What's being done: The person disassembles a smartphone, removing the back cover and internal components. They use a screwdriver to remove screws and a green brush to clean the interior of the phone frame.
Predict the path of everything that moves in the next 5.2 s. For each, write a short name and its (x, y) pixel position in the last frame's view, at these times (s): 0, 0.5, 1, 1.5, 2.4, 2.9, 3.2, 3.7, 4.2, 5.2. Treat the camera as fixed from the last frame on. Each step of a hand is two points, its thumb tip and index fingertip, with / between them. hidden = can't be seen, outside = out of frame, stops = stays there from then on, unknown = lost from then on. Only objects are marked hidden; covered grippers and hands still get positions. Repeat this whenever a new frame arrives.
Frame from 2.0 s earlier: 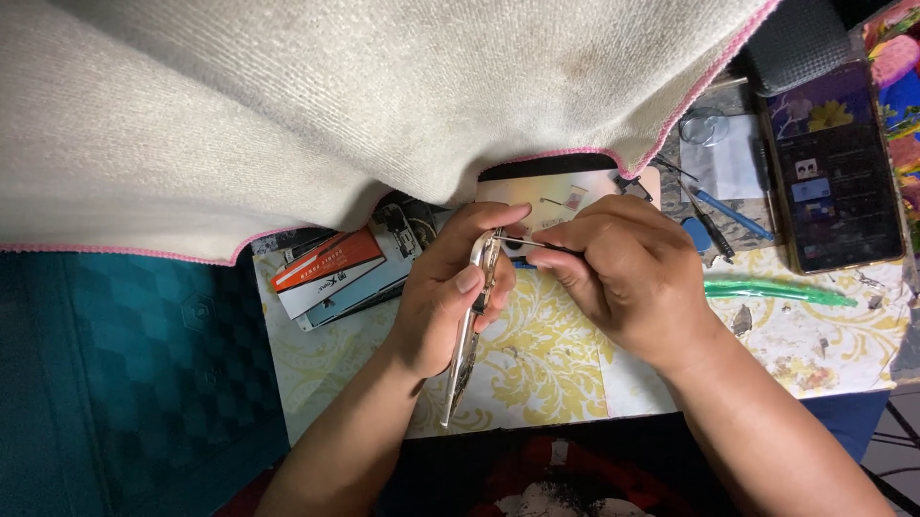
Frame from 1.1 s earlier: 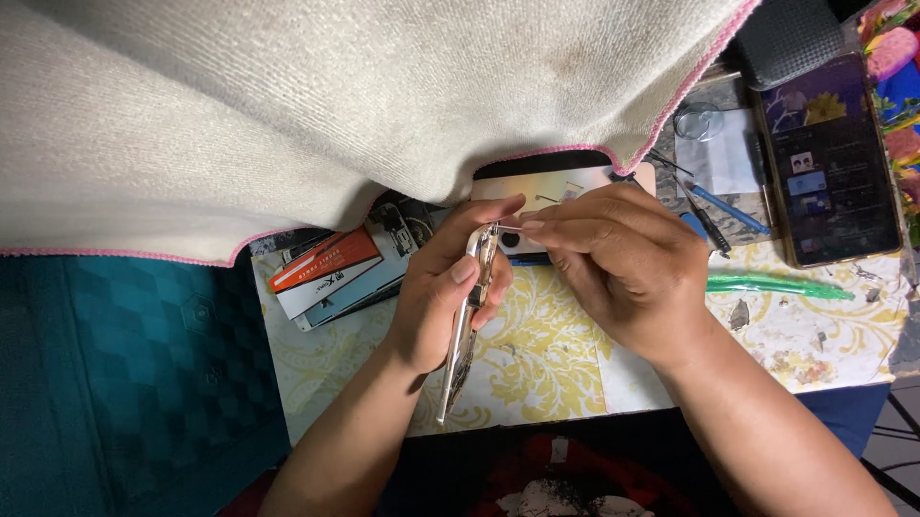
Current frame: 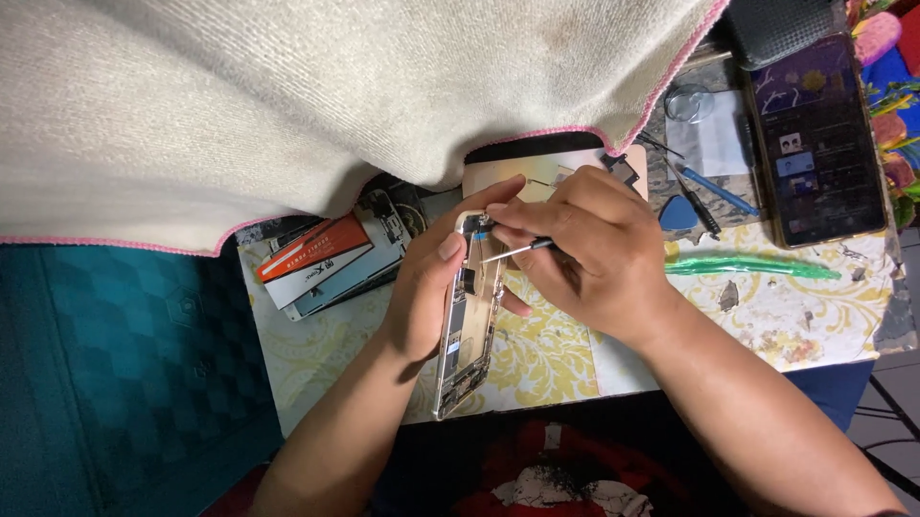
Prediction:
opened gold phone frame: (470, 312) (470, 313) (464, 310) (439, 294) (413, 281) (401, 282) (396, 281) (392, 278) (372, 278) (426, 296)
small black-handled screwdriver: (540, 244) (540, 258) (559, 228) (576, 238) (509, 318) (572, 260) (618, 221) (522, 276) (496, 279) (542, 235)
left hand: (465, 243)/(516, 188) (466, 241)/(515, 185) (449, 241)/(503, 180) (406, 223)/(462, 155) (384, 198)/(450, 145) (370, 201)/(439, 148) (359, 201)/(430, 142) (341, 206)/(413, 135) (310, 212)/(387, 135) (396, 237)/(463, 191)
right hand: (503, 226)/(500, 210) (504, 234)/(499, 225) (508, 249)/(540, 212) (546, 243)/(559, 237) (478, 294)/(475, 288) (504, 283)/(527, 269) (611, 208)/(560, 222) (480, 253)/(503, 251) (460, 262)/(456, 260) (516, 236)/(519, 216)

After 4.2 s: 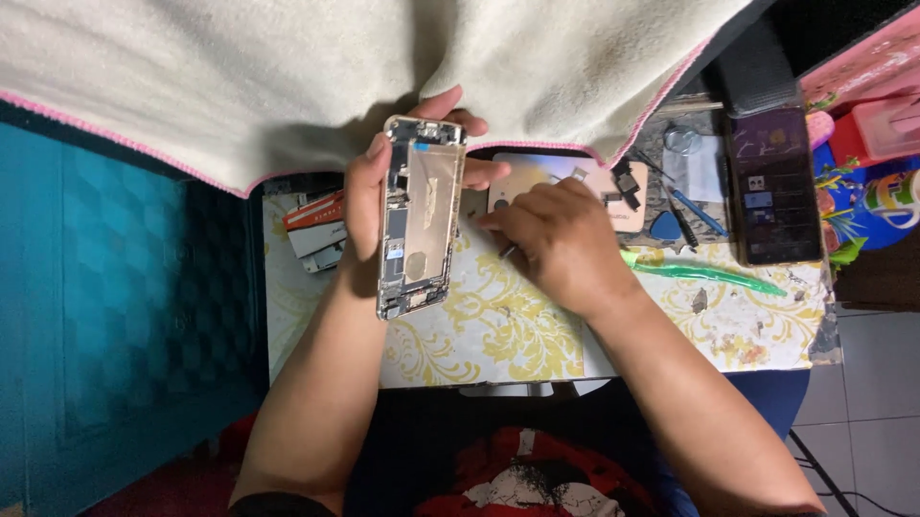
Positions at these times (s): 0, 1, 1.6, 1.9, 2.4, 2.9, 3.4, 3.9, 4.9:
opened gold phone frame: (421, 217) (454, 251) (457, 261) (458, 261) (460, 262) (456, 257) (457, 260) (456, 256) (415, 241)
small black-handled screwdriver: (515, 248) (571, 204) (578, 193) (574, 192) (568, 186) (569, 181) (570, 181) (566, 177) (677, 277)
left hand: (388, 143)/(459, 97) (452, 182)/(507, 159) (467, 190)/(523, 180) (467, 191)/(524, 179) (466, 191)/(518, 173) (477, 186)/(512, 171) (490, 179)/(521, 167) (486, 186)/(515, 175) (409, 173)/(460, 142)
right hand: (484, 230)/(482, 227) (547, 203)/(555, 184) (565, 181)/(556, 174) (562, 183)/(556, 172) (564, 180)/(547, 174) (563, 178)/(556, 184) (574, 173)/(561, 132) (567, 176)/(555, 174) (637, 268)/(644, 253)

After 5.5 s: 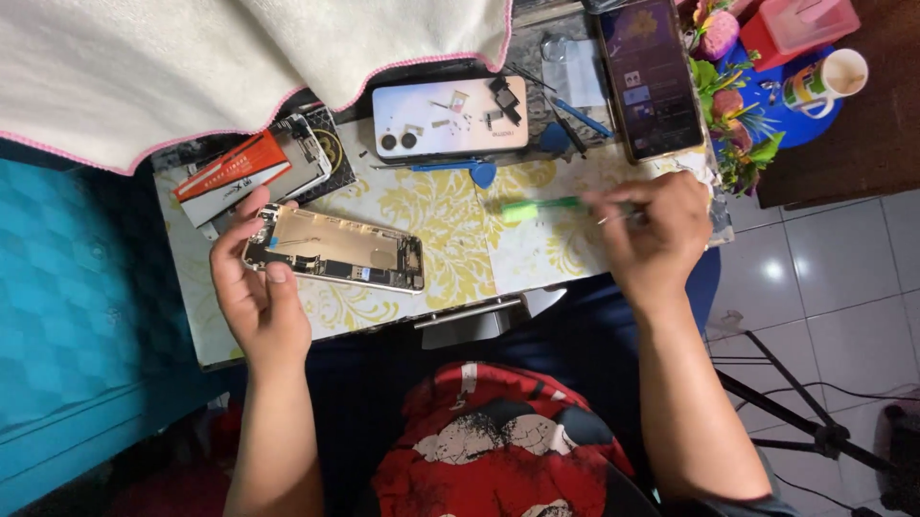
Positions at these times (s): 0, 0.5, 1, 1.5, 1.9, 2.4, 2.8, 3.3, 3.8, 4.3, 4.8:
opened gold phone frame: (335, 248) (371, 247) (387, 250) (385, 241) stops
small black-handled screwdriver: (630, 215) (568, 227) (499, 214) (524, 191) (514, 192) (508, 225) (497, 232) (494, 236) (643, 187) (828, 126) (727, 192)
blue triangular opening pick: (483, 174) (483, 174) (483, 174) (483, 174) (483, 174) (477, 193) (504, 170) stops
left hand: (272, 266)/(255, 226) (347, 292)/(308, 235) (345, 291)/(336, 252) (385, 265)/(377, 230) (427, 237)/(390, 188) (419, 262)/(394, 221) (394, 290)/(365, 244) (426, 273)/(394, 228) (430, 277)/(391, 225) (426, 270)/(391, 228) (428, 270)/(393, 230)
right hand: (590, 188)/(603, 194) (559, 194)/(554, 189) (498, 206)/(475, 178) (525, 192)/(504, 167) (516, 194)/(491, 156) (500, 219)/(484, 212) (493, 221)/(474, 211) (473, 214)/(468, 210) (786, 195)/(717, 146) (842, 133)/(822, 112) (739, 200)/(716, 175)

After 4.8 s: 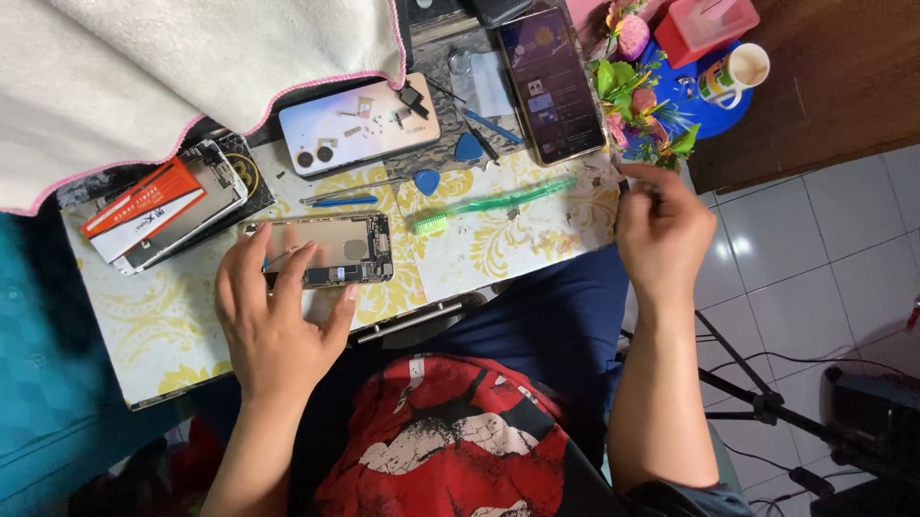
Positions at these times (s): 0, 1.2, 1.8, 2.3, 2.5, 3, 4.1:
opened gold phone frame: (319, 251) (336, 266) (301, 274) (251, 291) (226, 299) (211, 298) (211, 298)
small black-handled screwdriver: (632, 187) (448, 212) (453, 173) hidden hidden hidden hidden
pastel dual-camera phone carrying small parts: (359, 125) (359, 125) (359, 125) (359, 125) (359, 125) (363, 123) (382, 180)
left hand: (351, 285)/(313, 249) (350, 301)/(304, 252) (292, 315)/(254, 254) (274, 326)/(214, 262) (247, 336)/(202, 281) (250, 327)/(215, 290) (246, 329)/(208, 289)
right hand: (642, 194)/(621, 171) (429, 209)/(427, 194) (428, 173)/(458, 187) (409, 155)/(438, 80) (418, 159)/(437, 81) (415, 159)/(431, 80) (438, 215)/(444, 142)

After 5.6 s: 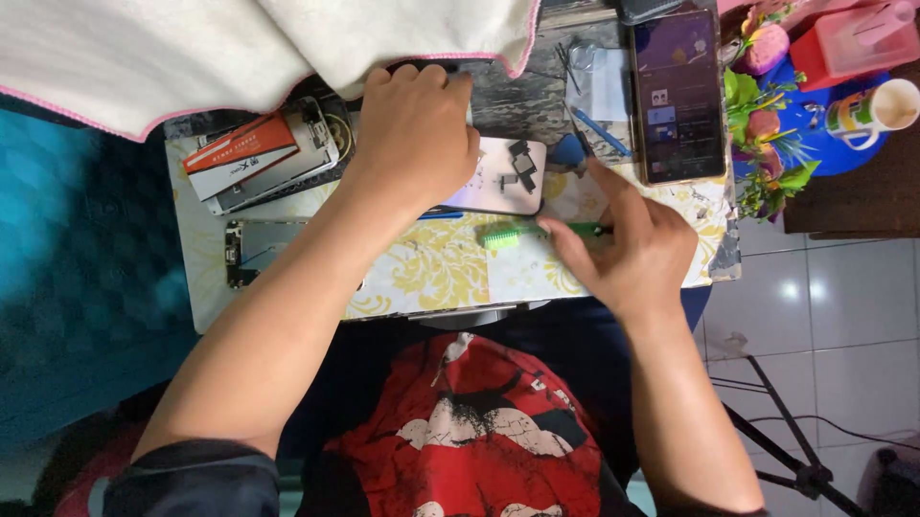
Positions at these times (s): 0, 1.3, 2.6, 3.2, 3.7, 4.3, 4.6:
pastel dual-camera phone carrying small parts: (482, 174) (482, 174) (482, 174) (453, 170) (457, 133) (453, 108) (455, 106)
left hand: (472, 125)/(462, 91) (503, 108)/(509, 79) (353, 185)/(336, 194) (356, 283)/(334, 249) (354, 282)/(328, 243) (333, 279)/(296, 239) (339, 295)/(256, 247)
right hand: (543, 223)/(596, 164) (540, 225)/(586, 182) (490, 228)/(533, 126) (485, 223)/(459, 111) (492, 175)/(471, 60) (496, 155)/(490, 62) (469, 211)/(484, 190)

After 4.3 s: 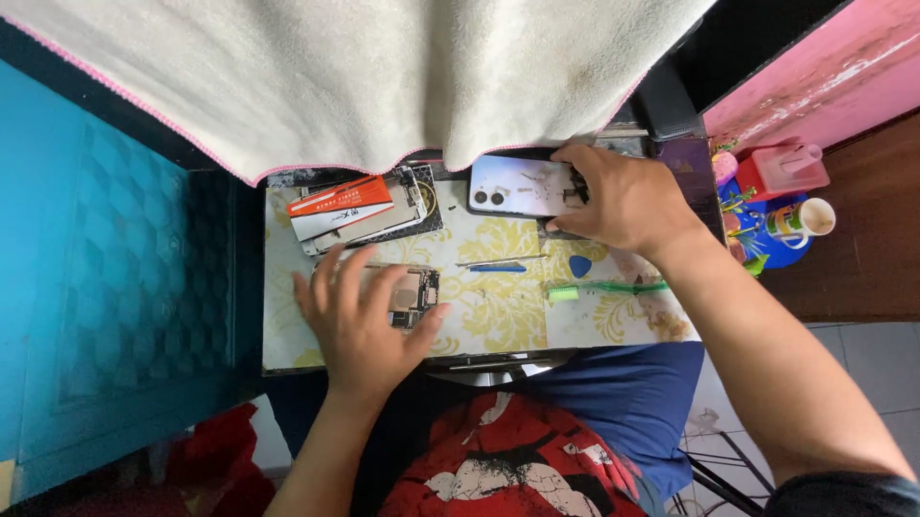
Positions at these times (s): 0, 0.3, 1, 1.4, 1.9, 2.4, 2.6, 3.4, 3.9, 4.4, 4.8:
opened gold phone frame: (377, 296) (377, 298) (445, 289) (471, 289) (475, 283) (464, 301) (437, 303) (441, 296) (501, 307) (502, 307) (492, 291)
small black-handled screwdriver: hidden hidden (624, 298) (595, 293) (609, 279) (623, 265) (611, 258) (644, 256) (628, 274) stops
green toothbrush: (611, 286) (611, 286) (611, 286) (616, 258) (608, 259) (608, 259) (608, 259) (603, 259) stops
left hand: (444, 313)/(403, 279) (430, 332)/(363, 284) (473, 319)/(422, 270) (451, 324)/(406, 263) (433, 320)/(433, 259) (424, 346)/(424, 270) (407, 347)/(394, 280) (457, 374)/(407, 314) (482, 360)/(476, 288) (494, 352)/(489, 282) (497, 333)/(459, 266)
right hand: (560, 225)/(560, 157) (549, 265)/(563, 249) (597, 287)/(614, 291) (572, 283)/(574, 276) (583, 286)/(562, 282) (642, 257)/(608, 259) (639, 253)/(609, 245) (629, 246)/(638, 231) (627, 262)/(605, 251) (639, 267)/(603, 255) (638, 261)/(606, 256)

